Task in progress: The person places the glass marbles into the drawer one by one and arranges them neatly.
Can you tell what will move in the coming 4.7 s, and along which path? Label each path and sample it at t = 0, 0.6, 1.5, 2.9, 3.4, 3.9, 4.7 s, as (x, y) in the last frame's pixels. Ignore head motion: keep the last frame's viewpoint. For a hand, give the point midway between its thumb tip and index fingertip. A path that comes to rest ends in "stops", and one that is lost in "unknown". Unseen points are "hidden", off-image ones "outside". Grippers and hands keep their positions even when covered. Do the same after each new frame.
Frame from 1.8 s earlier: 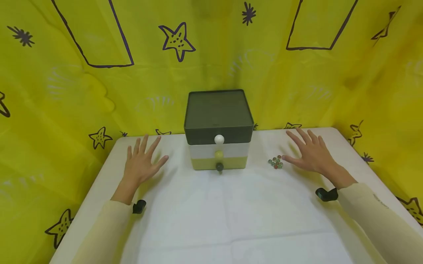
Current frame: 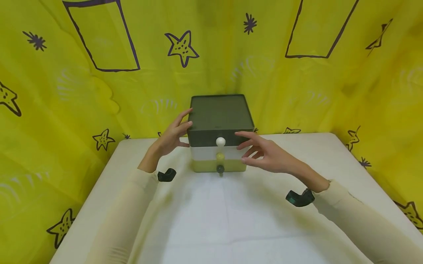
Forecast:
dark green drawer with white knob: (220, 138) (220, 138) (220, 138) (221, 149) (222, 156) (222, 159) (224, 160)
right hand: (243, 149) (224, 147) (222, 145) (224, 167) (226, 180) (225, 186) (232, 189)

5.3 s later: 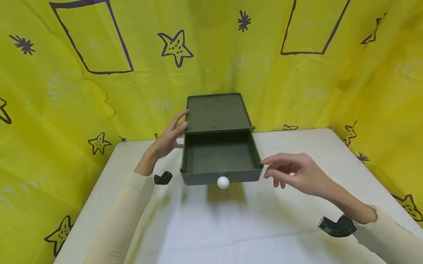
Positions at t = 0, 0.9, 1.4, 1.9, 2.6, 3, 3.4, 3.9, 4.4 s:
greenish glass marble: (282, 159) (282, 159) (282, 159) (282, 158) (283, 158) (285, 156) (285, 147) (284, 137) (281, 124)
right hand: (270, 172) (286, 152) (285, 158) (286, 160) (286, 161) (288, 158) (289, 150) (288, 140) (286, 127)

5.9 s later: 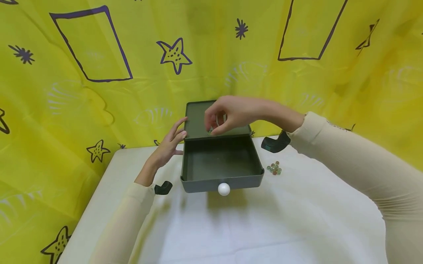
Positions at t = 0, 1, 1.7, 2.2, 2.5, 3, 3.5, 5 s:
greenish glass marble: (210, 131) (192, 157) (197, 171) hidden hidden hidden hidden hidden
right hand: (214, 135) (196, 159) (197, 159) (199, 153) (201, 149) (213, 136) (244, 125) (282, 150)

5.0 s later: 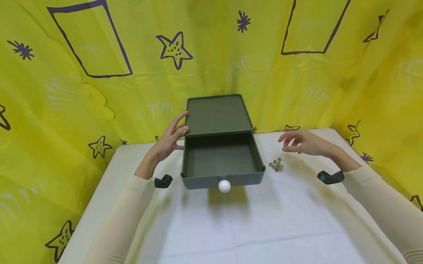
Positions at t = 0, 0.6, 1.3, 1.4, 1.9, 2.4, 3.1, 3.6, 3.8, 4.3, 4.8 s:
amber-streaked glass marble: (279, 159) (279, 159) (279, 159) (279, 159) (279, 160) (279, 160) (280, 160) (281, 160) (281, 158) (286, 152) (287, 142)
right hand: (285, 147) (284, 155) (283, 160) (282, 160) (283, 161) (284, 161) (283, 162) (285, 162) (286, 161) (289, 155) (292, 145)

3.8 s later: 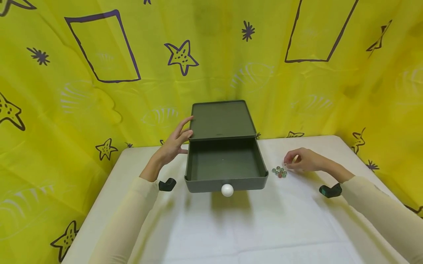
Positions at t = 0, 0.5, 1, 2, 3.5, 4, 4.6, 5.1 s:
amber-streaked glass marble: (285, 164) (289, 158) (291, 148) (294, 119) (226, 128) (208, 145) (201, 153) (200, 155)
right hand: (290, 167) (293, 161) (295, 150) (300, 122) (230, 131) (212, 146) (205, 155) (203, 157)

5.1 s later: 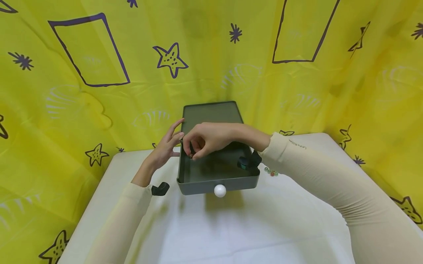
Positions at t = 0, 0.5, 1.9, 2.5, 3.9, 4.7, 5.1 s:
right hand: (194, 158) (193, 154) (262, 130) (279, 147) (281, 171) stops

